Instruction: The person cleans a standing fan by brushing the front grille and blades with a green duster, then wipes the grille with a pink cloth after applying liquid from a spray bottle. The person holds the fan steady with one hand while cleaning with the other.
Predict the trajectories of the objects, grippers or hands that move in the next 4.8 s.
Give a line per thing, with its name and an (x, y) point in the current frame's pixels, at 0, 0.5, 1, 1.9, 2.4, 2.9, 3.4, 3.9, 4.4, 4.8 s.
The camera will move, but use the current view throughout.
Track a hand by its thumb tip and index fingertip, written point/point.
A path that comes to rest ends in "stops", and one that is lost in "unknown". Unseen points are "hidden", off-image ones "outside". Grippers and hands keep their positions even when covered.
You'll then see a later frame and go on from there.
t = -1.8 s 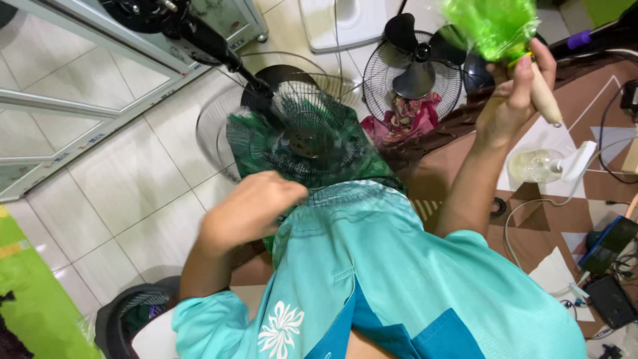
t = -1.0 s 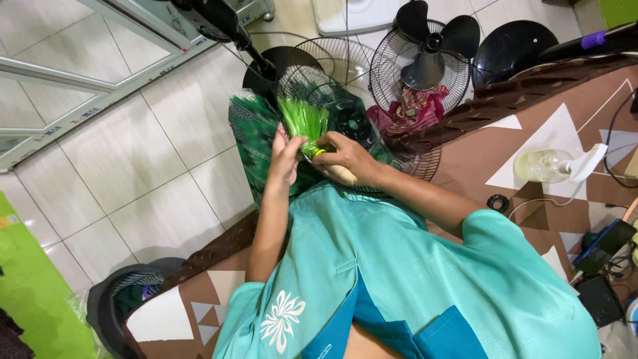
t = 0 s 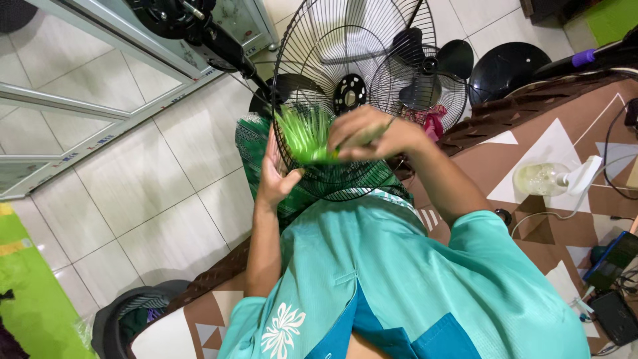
green duster with wooden handle: (317, 143) (415, 65) (336, 77) (331, 132) (357, 110) (312, 126) (396, 50) (358, 158) (368, 53) (376, 61)
black wire fan grille with perforated hub: (350, 94) (339, 96) (347, 99) (341, 100) (327, 97) (335, 97) (335, 98) (341, 98) stops
left hand: (299, 169)/(277, 119) (301, 171)/(269, 123) (306, 173)/(276, 123) (304, 173)/(273, 124) (294, 170)/(261, 124) (300, 171)/(268, 123) (301, 175)/(269, 128) (305, 172)/(273, 122) stops
right hand: (341, 148)/(338, 147) (428, 69)/(428, 63) (357, 83)/(350, 78) (336, 111)/(336, 112) (383, 98)/(380, 101) (330, 114)/(328, 114) (408, 67)/(413, 57) (351, 151)/(379, 147) (385, 73)/(385, 68) (399, 70)/(396, 65)

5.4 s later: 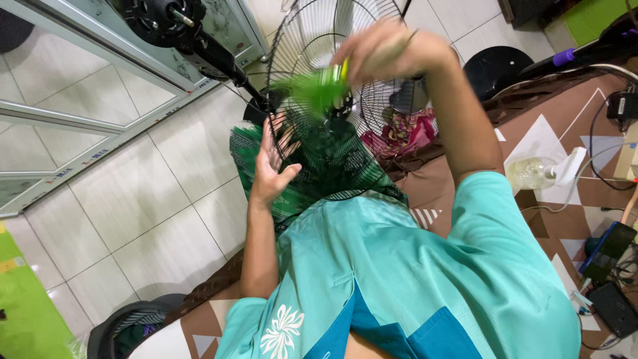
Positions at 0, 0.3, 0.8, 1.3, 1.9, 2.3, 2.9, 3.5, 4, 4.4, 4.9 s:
green duster with wooden handle: (329, 84) (384, 42) (328, 141) (376, 86) (319, 95) (321, 74) (337, 146) (333, 108) (377, 113) (374, 108) (355, 99)
black wire fan grille with perforated hub: (337, 100) (332, 95) (337, 95) (325, 94) (327, 93) (332, 98) (330, 95) (334, 91) (339, 93) stops
left hand: (300, 165)/(271, 116) (297, 165)/(264, 117) (301, 158)/(271, 111) (289, 157)/(258, 112) (293, 158)/(262, 112) (293, 162)/(264, 115) (293, 160)/(265, 114) (293, 159)/(265, 110) (298, 161)/(269, 112) stops
right hand: (366, 78)/(356, 79) (397, 50)/(397, 42) (329, 121)/(331, 125) (390, 91)/(400, 88) (338, 128)/(337, 122) (356, 60)/(356, 64) (375, 144)/(369, 146) (371, 117)/(368, 115) (399, 117)/(395, 118) (396, 90)/(394, 92) (366, 113)/(371, 100)

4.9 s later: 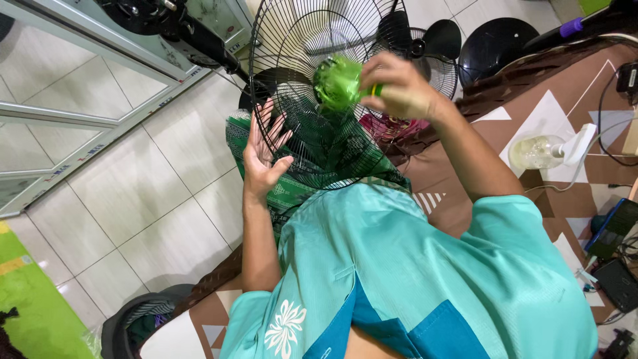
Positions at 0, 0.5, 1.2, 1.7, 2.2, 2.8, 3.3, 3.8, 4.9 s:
green duster with wooden handle: (349, 85) (369, 99) (382, 64) (328, 32) outside (356, 142) (416, 4) (362, 128) (324, 49)
left hand: (292, 156)/(260, 105) (294, 158)/(262, 106) (290, 155)/(258, 105) (289, 154)/(255, 104) (289, 153)/(257, 102) (280, 149)/(249, 97) (281, 149)/(252, 95) (279, 145)/(246, 95) (283, 154)/(250, 100)
right hand: (361, 98)/(366, 84) (370, 104)/(372, 95) (376, 79)/(380, 70) (341, 47)/(338, 41) (354, 0)/outside (356, 144)/(376, 139) (383, 5)/(385, 4) (355, 151)/(368, 136) (339, 60)/(330, 44)

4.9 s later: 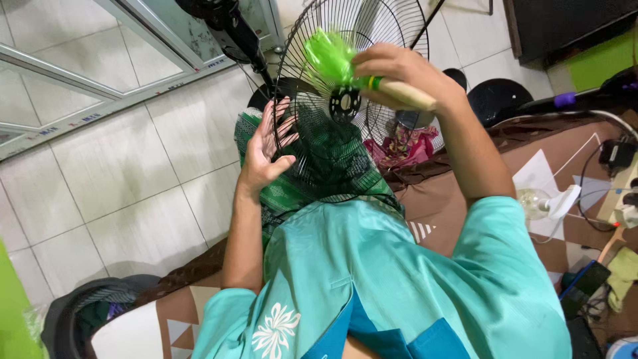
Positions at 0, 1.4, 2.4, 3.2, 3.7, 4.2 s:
green duster with wooden handle: (357, 74) (438, 70) (380, 142) (394, 134) (353, 120) hidden
black wire fan grille with perforated hub: (345, 101) (348, 97) (345, 101) (350, 97) (358, 93) (363, 102)
left hand: (294, 160)/(274, 102) (293, 154)/(275, 100) (295, 156)/(274, 100) (299, 151)/(278, 97) (299, 130)/(287, 79) (295, 123)/(297, 70)
right hand: (368, 86)/(364, 71) (419, 83)/(424, 79) (395, 140)/(397, 144) (413, 131)/(410, 123) (367, 134)/(356, 124) unknown

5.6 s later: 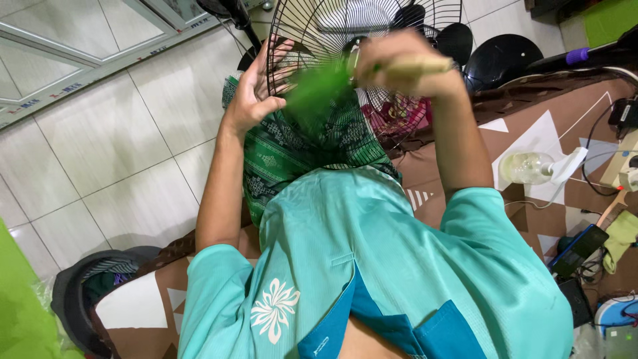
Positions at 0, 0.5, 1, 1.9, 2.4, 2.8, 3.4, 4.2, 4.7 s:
green duster with wooden handle: (349, 78) (332, 100) (424, 35) (350, 108) (442, 53) (402, 48) (410, 40) (446, 29) (451, 28)
left hand: (279, 103)/(275, 38) (288, 109)/(281, 39) (289, 125)/(273, 59) (289, 132)/(266, 68) (290, 135)/(269, 70) (290, 134)/(268, 69) (290, 136)/(267, 72) (290, 140)/(264, 76) (286, 142)/(261, 79)
right hand: (375, 72)/(370, 72) (342, 130)/(334, 122) (418, 50)/(420, 44) (363, 131)/(363, 127) (424, 34)/(435, 24) (391, 49)/(418, 26) (401, 33)/(418, 19) (423, 22)/(429, 15) (427, 19)/(434, 8)

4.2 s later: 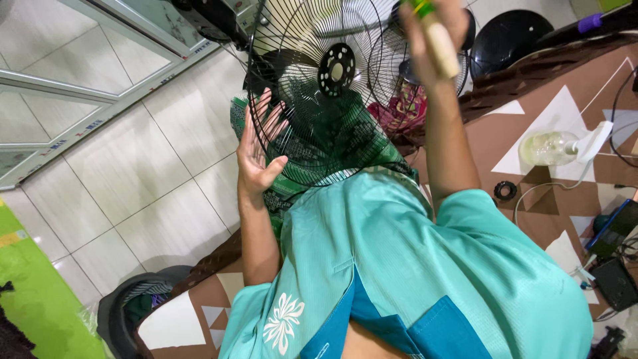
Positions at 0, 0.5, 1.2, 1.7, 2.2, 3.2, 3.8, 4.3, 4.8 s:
green duster with wooden handle: (424, 12) (428, 10) (509, 126) (482, 174) (470, 157) stops
black wire fan grille with perforated hub: (336, 70) (333, 70) (351, 65) (379, 75) (372, 79) (335, 89) (282, 82) (291, 115) (276, 114)
pink patterned cloth: (401, 110) (401, 110) (401, 110) (401, 110) (401, 110) (401, 110) (445, 35) (437, 38) (432, 45)
left hand: (286, 155)/(251, 98) (283, 157)/(249, 102) (268, 145)/(251, 77) (287, 149)/(274, 75) (284, 152)/(268, 78) (235, 155)/(209, 103) (212, 144)/(173, 94) (220, 122)/(182, 88) (213, 136)/(176, 109)
right hand: (395, 14)/(399, 6) (397, 11)/outside (516, 132)/(536, 119) (466, 191)/(470, 182) (472, 200)/(478, 189) (487, 143)/(506, 140) (374, 73)/(381, 79) (395, 93)/(389, 96) (403, 93)/(402, 96)

